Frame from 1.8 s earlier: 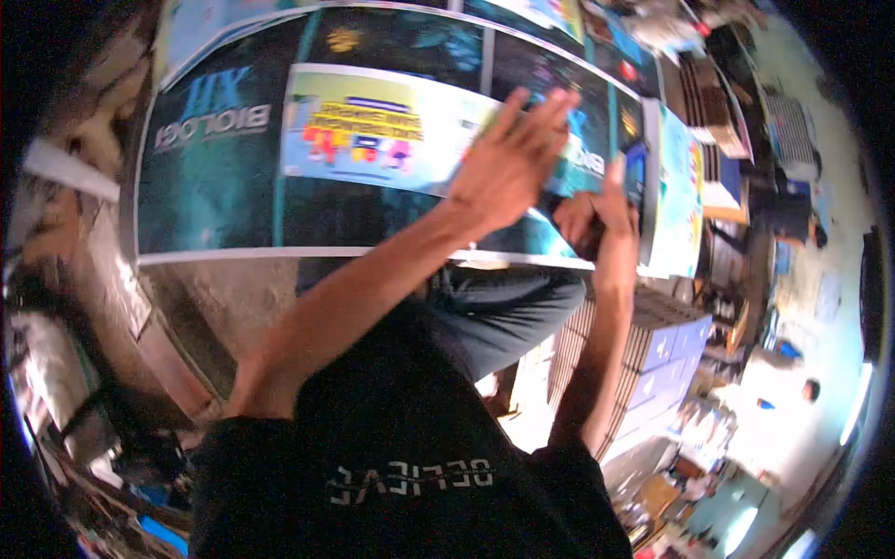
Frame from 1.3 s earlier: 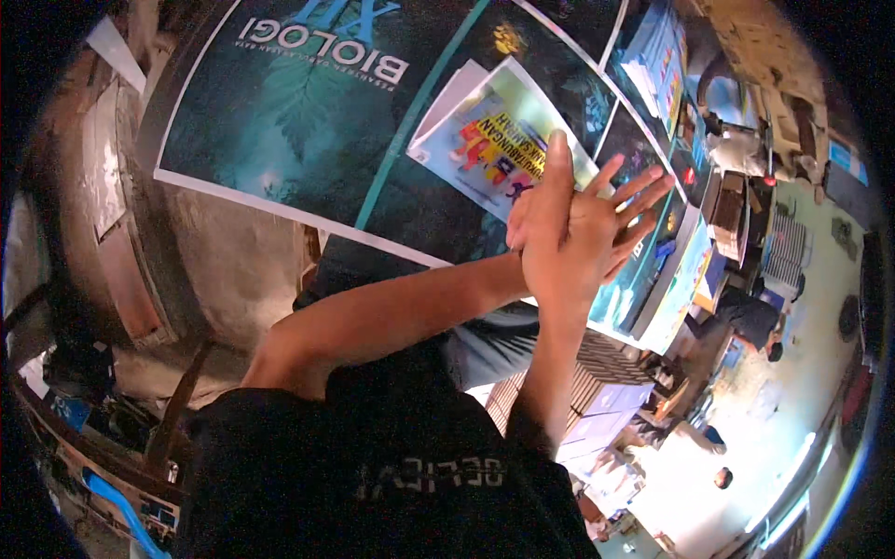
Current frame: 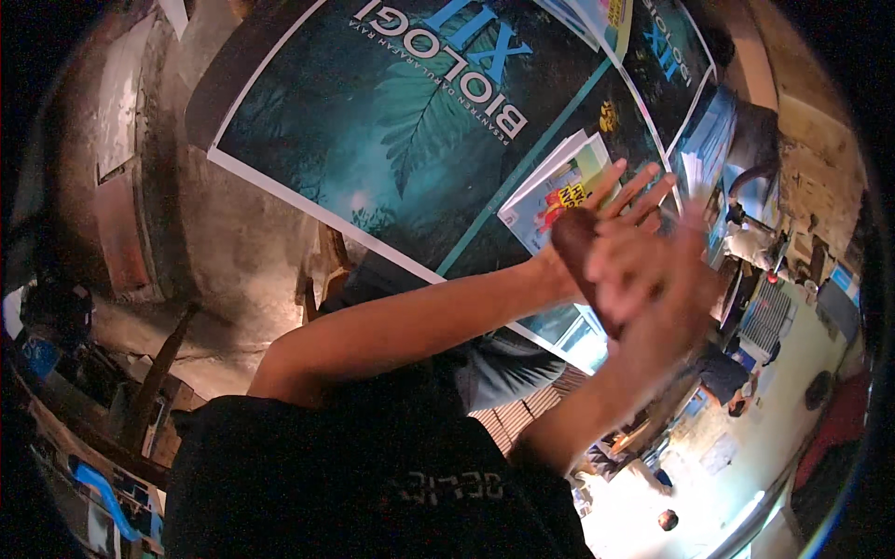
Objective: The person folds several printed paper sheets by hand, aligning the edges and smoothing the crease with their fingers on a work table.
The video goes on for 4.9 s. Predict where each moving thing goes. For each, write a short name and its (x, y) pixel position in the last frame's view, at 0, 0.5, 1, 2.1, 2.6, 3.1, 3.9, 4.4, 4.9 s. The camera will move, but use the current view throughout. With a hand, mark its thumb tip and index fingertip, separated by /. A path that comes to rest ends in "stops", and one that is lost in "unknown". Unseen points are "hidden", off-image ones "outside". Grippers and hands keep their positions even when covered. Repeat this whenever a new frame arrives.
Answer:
dark brown cylindrical creasing tool: (579, 252) hidden hidden hidden hidden hidden hidden hidden (628, 357)
batch of blue and yellow printed sheets: (566, 193) (577, 233) (582, 242) (590, 217) (584, 222) (593, 217) (572, 210) (566, 211) (573, 224)
blue and yellow printed cover sheet: (566, 193) (577, 233) (582, 242) (590, 217) (584, 222) (593, 217) (572, 210) (566, 211) (573, 224)
left hand: (649, 272)/(675, 218) (623, 221)/(646, 187) (596, 258)/(624, 237) (572, 232)/(593, 229) (555, 256)/(589, 236) (588, 204)/(639, 176) (587, 206)/(626, 160) (586, 203)/(620, 165) (593, 217)/(630, 183)
right hand: (655, 201)/(620, 198) (659, 264)/(625, 262) (671, 286)/(614, 308) (669, 362)/(632, 357) (666, 356)/(632, 352) (685, 398)/(650, 382) (619, 334)/(592, 304) (636, 356)/(617, 359) (661, 350)/(641, 351)

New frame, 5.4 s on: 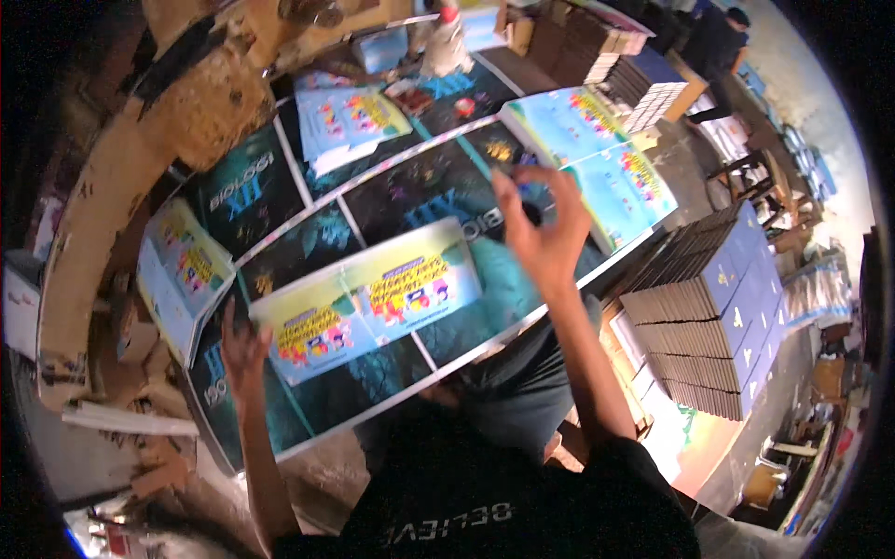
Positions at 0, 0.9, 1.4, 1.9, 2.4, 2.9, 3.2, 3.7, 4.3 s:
dark brown cylindrical creasing tool: (534, 204) (517, 222) stops
batch of blue and yellow printed sheets: (364, 302) (374, 326) (376, 327) (367, 348) (361, 353) (356, 350) (351, 360) stops
blue and yellow printed cover sheet: (364, 302) (376, 335) (380, 343) (371, 346) (367, 350) (366, 342) (379, 344) (377, 334) (358, 137)
left hand: (274, 333)/(234, 300) (329, 388)/(282, 350) (311, 396)/(285, 368) (271, 368)/(268, 353) (299, 373)/(284, 357) (260, 388)/(257, 362) (245, 373)/(219, 353) outside outside
right hand: (498, 190)/(514, 190) (462, 328)/(487, 267) (481, 317)/(499, 300) (443, 302)/(453, 289) (434, 314)/(441, 288) (450, 300)/(464, 285) (473, 307)/(485, 301) (450, 304)/(445, 278) (416, 164)/(420, 156)

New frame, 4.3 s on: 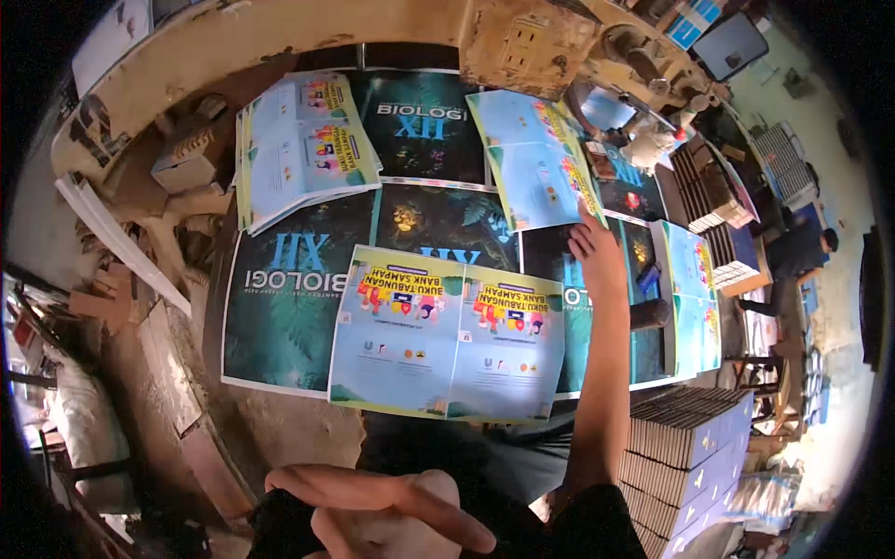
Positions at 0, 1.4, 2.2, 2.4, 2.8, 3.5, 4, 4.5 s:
batch of blue and yellow printed sheets: (450, 335) (307, 182) (288, 150) (294, 139) stops
left hand: outside (252, 206)/(252, 185) (303, 160)/(297, 139) (310, 141)/(301, 123) (467, 215)/(455, 217) (477, 222)/(458, 227) stops
right hand: (584, 217)/(580, 211) (532, 307)/(529, 323) (527, 310)/(525, 326) (531, 310)/(529, 324) (521, 337)/(531, 339) (667, 350)/(679, 348) (671, 349)/(683, 348) (676, 346)/(683, 347)

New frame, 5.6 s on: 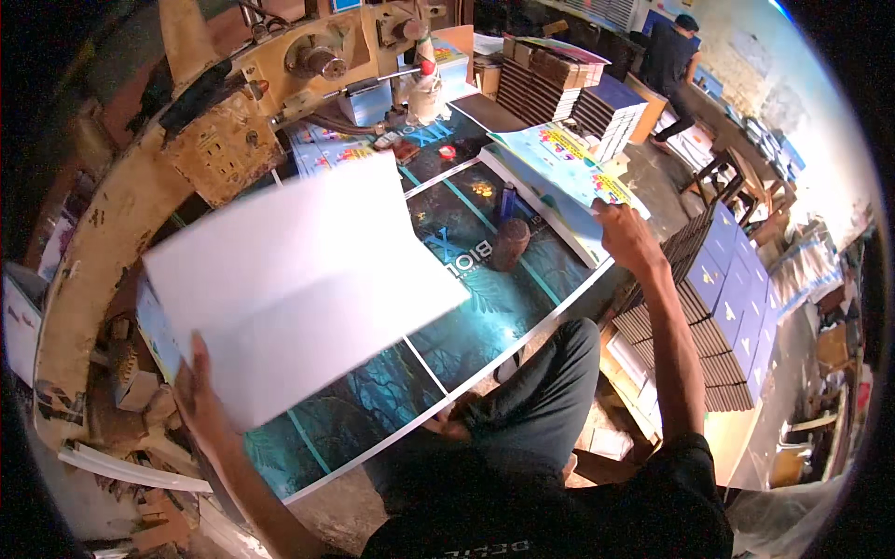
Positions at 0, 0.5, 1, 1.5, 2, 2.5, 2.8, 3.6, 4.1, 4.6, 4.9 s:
blue and yellow printed cover sheet: (301, 286) (370, 366) (385, 358) (361, 416) (380, 358) (357, 350) (377, 380) (365, 365) (393, 389) stops
batch of blue and yellow printed sheets: (571, 168) (575, 117) (485, 199) (367, 319) (371, 361) (352, 350) (373, 379) (363, 362) (393, 385) stops
left hand: (200, 339)/(213, 337) (302, 390)/(297, 377) (302, 390)/(300, 380) (294, 400)/(294, 375) (280, 382)/(298, 371) (263, 405)/(252, 385) (271, 424)/(250, 401) (275, 417)/(262, 409) (322, 419)/(293, 409) (371, 497)/(326, 437) (365, 498)/(326, 437)
right hand: (611, 226)/(598, 210) (685, 119)/(665, 96) unknown

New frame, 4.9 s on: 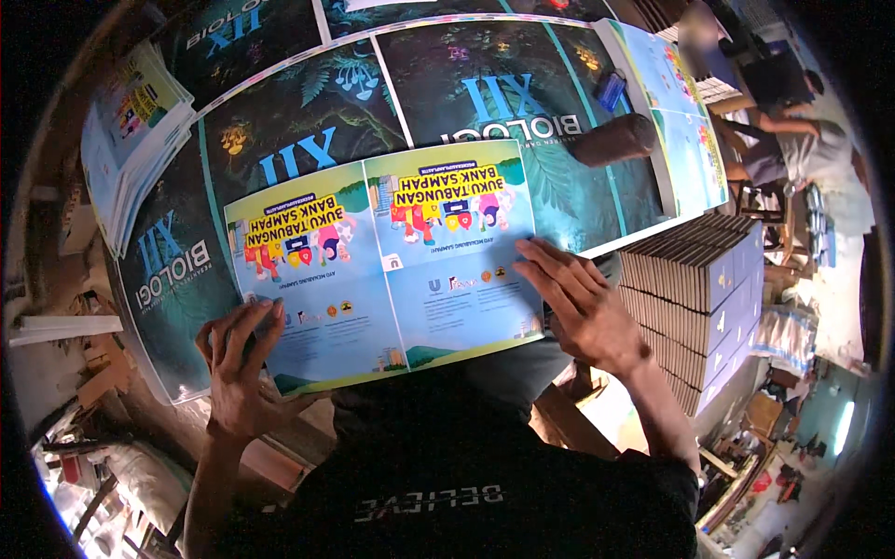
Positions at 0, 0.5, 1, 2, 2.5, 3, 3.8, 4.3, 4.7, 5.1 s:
dark brown cylindrical creasing tool: (614, 141) (614, 141) (614, 141) (614, 141) (614, 141) (605, 138) hidden hidden (454, 235) (499, 230)
blue and yellow printed cover sheet: (385, 266) (388, 269) (390, 275) (371, 215) (384, 201) (379, 207) (346, 219) (362, 200) stops
batch of blue and yellow printed sheets: (385, 266) (388, 269) (390, 275) (371, 215) (384, 201) (379, 207) (346, 219) (362, 200) stops
left hand: (313, 393)/(279, 311) (293, 387)/(272, 314) (272, 336)/(234, 294) (277, 279)/(214, 203) (405, 165)/(388, 89) (389, 155)/(366, 94) (385, 158)/(336, 90) (392, 148)/(361, 87) (447, 157)/(418, 82) (460, 151)/(443, 88)
right hand: (558, 306)/(529, 264) (550, 304)/(524, 261) (537, 293)/(529, 256) (482, 227)/(506, 162) (487, 220)/(511, 163) (604, 78)/(610, 92) (340, 213)/(398, 268) (442, 186)/(445, 230) (439, 158)/(472, 244) (500, 159)/(504, 236)

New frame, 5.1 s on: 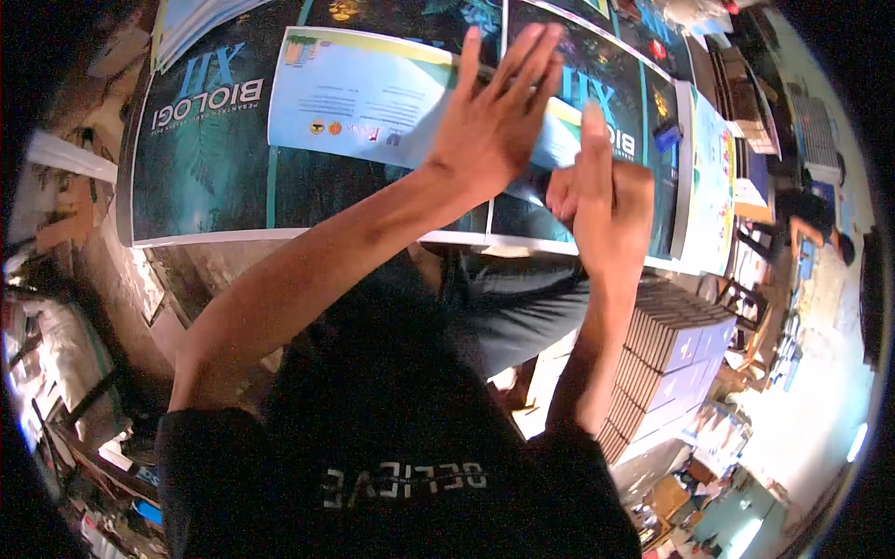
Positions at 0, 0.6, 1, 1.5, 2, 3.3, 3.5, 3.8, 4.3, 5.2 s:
dark brown cylindrical creasing tool: (547, 189) (608, 207) (588, 205) (413, 147) hidden (295, 141) (247, 154) (423, 125) (685, 166) (656, 162)
blue and yellow printed cover sheet: (427, 112) (432, 118) (423, 114) (404, 103) (403, 102) (445, 113) (414, 109) (486, 126) (454, 114) (429, 168)
batch of blue and yellow printed sheets: (427, 112) (432, 118) (423, 114) (404, 103) (403, 102) (445, 113) (414, 109) (486, 126) (454, 114) (429, 168)
left hand: (536, 115)/(551, 59) (570, 128)/(571, 74) (567, 133)/(573, 77) (569, 133)/(566, 62) (571, 130)/(553, 47) (501, 62)/outside (478, 62)/(437, 1) (501, 69)/(464, 9) (349, 73)/(235, 0) (268, 247)/(330, 212)
right hand: (590, 124)/(556, 191) (675, 172)/(626, 230) (622, 130)/(602, 207) (446, 78)/(468, 74) (404, 73)/(443, 16) (278, 55)/(316, 36) (202, 66)/(254, 126) (212, 86)/(286, 123) (720, 116)/(710, 146) (558, 280)/(547, 210)

